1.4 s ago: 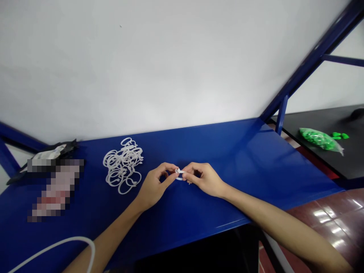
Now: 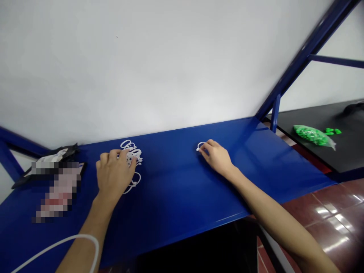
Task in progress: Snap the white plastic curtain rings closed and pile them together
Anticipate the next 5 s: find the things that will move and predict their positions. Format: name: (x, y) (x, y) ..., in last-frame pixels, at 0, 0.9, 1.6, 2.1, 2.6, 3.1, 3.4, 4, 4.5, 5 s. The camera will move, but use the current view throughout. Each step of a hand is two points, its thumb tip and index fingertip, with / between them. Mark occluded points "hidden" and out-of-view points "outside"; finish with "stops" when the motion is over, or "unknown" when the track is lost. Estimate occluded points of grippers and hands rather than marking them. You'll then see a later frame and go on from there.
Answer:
white plastic curtain ring: (201, 146) (218, 143) stops
white plastic curtain ring: hidden (179, 173) (178, 174) (177, 177) (194, 151) (214, 142) stops
white plastic curtain ring: hidden hidden hidden hidden hidden hidden (163, 161) (177, 172) (175, 176) (188, 155)
left hand: (135, 157)/(129, 150) (177, 175)/(180, 176) (176, 175)/(178, 175) (175, 178)/(179, 181) (137, 154)/(133, 150) (137, 153)/(136, 152) (160, 163)/(161, 162) (176, 175)/(179, 174) (175, 180)/(179, 181) (160, 162)/(161, 156)
right hand: (200, 149)/(201, 150) (182, 174)/(181, 174) (181, 176)/(180, 176) (180, 180)/(178, 182) (193, 154)/(194, 154) (212, 143)/(214, 143) (190, 161)/(188, 155) (181, 175)/(180, 176) (181, 181)/(180, 182) (189, 160)/(190, 160)

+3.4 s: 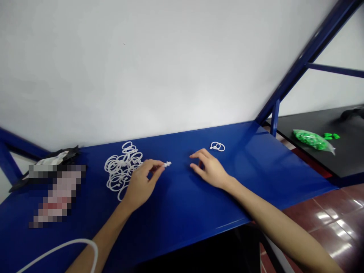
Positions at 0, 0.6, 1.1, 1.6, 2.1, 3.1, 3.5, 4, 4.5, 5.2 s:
white plastic curtain ring: (166, 165) (181, 177) (179, 181) (191, 158) (210, 147) stops
white plastic curtain ring: hidden hidden hidden hidden hidden (151, 166) (172, 173) (180, 176) (178, 177) (180, 184)
left hand: (163, 166)/(163, 166) (179, 179)/(181, 178) (177, 184)/(182, 185) (162, 165)/(163, 160) (141, 168)/(140, 168) (150, 164)/(153, 160) (170, 171)/(171, 170) (177, 176)/(178, 178) (176, 177)/(178, 175) (179, 182)/(181, 189)
right hand: (192, 165)/(190, 158) (184, 179)/(183, 180) (183, 185)/(182, 186) (191, 163)/(192, 164) (210, 149)/(214, 147) (189, 173)/(188, 169) (182, 185)/(179, 174) (182, 178)/(182, 176) (181, 179)/(181, 176) (184, 183)/(184, 188)

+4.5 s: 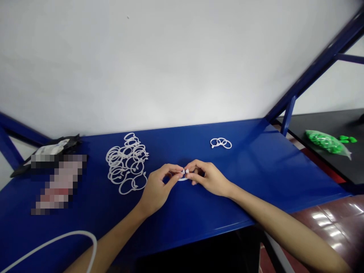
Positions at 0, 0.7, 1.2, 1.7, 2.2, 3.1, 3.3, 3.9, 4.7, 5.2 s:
white plastic curtain ring: (184, 174) (186, 182) (202, 151) (217, 143) stops
white plastic curtain ring: hidden hidden hidden hidden hidden (186, 173) (187, 174) (184, 176) (203, 149) (210, 145)
left hand: (180, 173)/(182, 171) (183, 179)/(185, 185) (151, 154)/(150, 148) (146, 155)/(147, 153) (146, 156)/(148, 152) (183, 175)/(182, 174) (184, 175)/(183, 175) (183, 175)/(185, 174) (150, 155)/(145, 147) (148, 155)/(147, 157)
right hand: (186, 176)/(186, 172) (189, 180)/(188, 185) (200, 154)/(200, 154) (216, 146)/(218, 143) (209, 149)/(210, 146) (188, 176)/(185, 175) (189, 176)/(186, 178) (186, 176)/(187, 179) (201, 155)/(201, 155) (212, 146)/(211, 142)

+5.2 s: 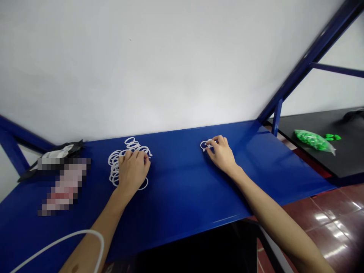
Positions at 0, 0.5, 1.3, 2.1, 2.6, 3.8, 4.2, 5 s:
white plastic curtain ring: hidden (183, 173) (181, 174) (208, 150) stops
white plastic curtain ring: hidden hidden hidden hidden (182, 175) (202, 150) (207, 150) (217, 151)
white plastic curtain ring: (144, 151) (144, 151) (144, 151) (144, 151) (144, 151) (144, 151) (149, 155) (180, 171)
left hand: (147, 157)/(146, 159) (178, 174)/(180, 176) (178, 174)/(182, 177) (146, 154)/(145, 152) (179, 176)/(183, 176) (146, 156)/(144, 149) (151, 160)/(148, 161) (178, 173)/(181, 172)
right hand: (208, 147)/(206, 144) (185, 174)/(182, 172) (183, 177)/(183, 178) (211, 149)/(207, 146) (185, 176)/(183, 174) (201, 153)/(202, 154) (214, 150)/(214, 148) (184, 174)/(184, 174)

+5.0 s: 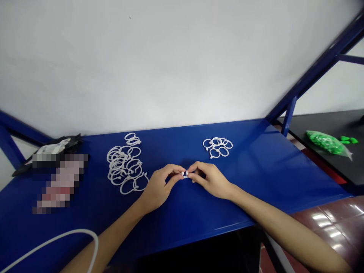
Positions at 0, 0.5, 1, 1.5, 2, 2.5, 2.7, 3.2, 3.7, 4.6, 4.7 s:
white plastic curtain ring: (185, 174) (186, 178) (188, 181) (218, 142) (219, 143) (219, 143) (219, 143) hidden hidden hidden hidden
white plastic curtain ring: (130, 136) (130, 136) (130, 136) (130, 136) (135, 141) (166, 156) (189, 168) (188, 168) (189, 174) (216, 142) (216, 143)
left hand: (181, 174)/(185, 173) (183, 175)/(186, 173) (183, 181)/(191, 183) (155, 152)/(156, 147) (138, 144)/(139, 141) (164, 156)/(165, 157) (188, 172)/(189, 177) (182, 166)/(182, 167) (185, 170)/(187, 174) (151, 157)/(146, 148) (147, 154)/(141, 143)
right hand: (188, 175)/(188, 175) (187, 177)/(188, 180) (190, 182)/(189, 187) (215, 144)/(216, 144) (219, 145)/(218, 144) (194, 167)/(193, 160) (191, 172)/(190, 171) (191, 170)/(190, 165) (191, 170)/(189, 174) (214, 144)/(214, 144) (214, 146)/(215, 144)

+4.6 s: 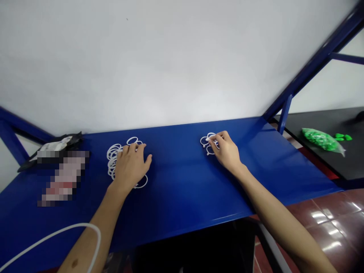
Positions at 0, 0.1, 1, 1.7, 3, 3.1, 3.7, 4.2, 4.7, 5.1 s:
white plastic curtain ring: (133, 141) (133, 141) (138, 146) (167, 157) (213, 141) (213, 141) hidden hidden hidden hidden
white plastic curtain ring: (139, 146) (139, 146) (139, 146) (139, 146) (139, 146) (142, 149) (181, 161) (182, 165) (182, 164) (215, 143)
left hand: (150, 154)/(145, 145) (146, 151)/(140, 141) (145, 150)/(144, 151) (165, 154)/(166, 154) (146, 152)/(143, 151) (146, 152)/(145, 153) (183, 168)/(181, 165) (182, 167)/(183, 170) (182, 169)/(183, 169) (151, 163)/(143, 156)
right hand: (210, 141)/(210, 141) (210, 142)/(212, 141) (203, 148)/(203, 145) (193, 160)/(191, 154) (210, 142)/(211, 141) (210, 142)/(210, 140) (186, 169)/(184, 169) (187, 166)/(186, 169) (186, 169)/(186, 172) (212, 147)/(213, 145)

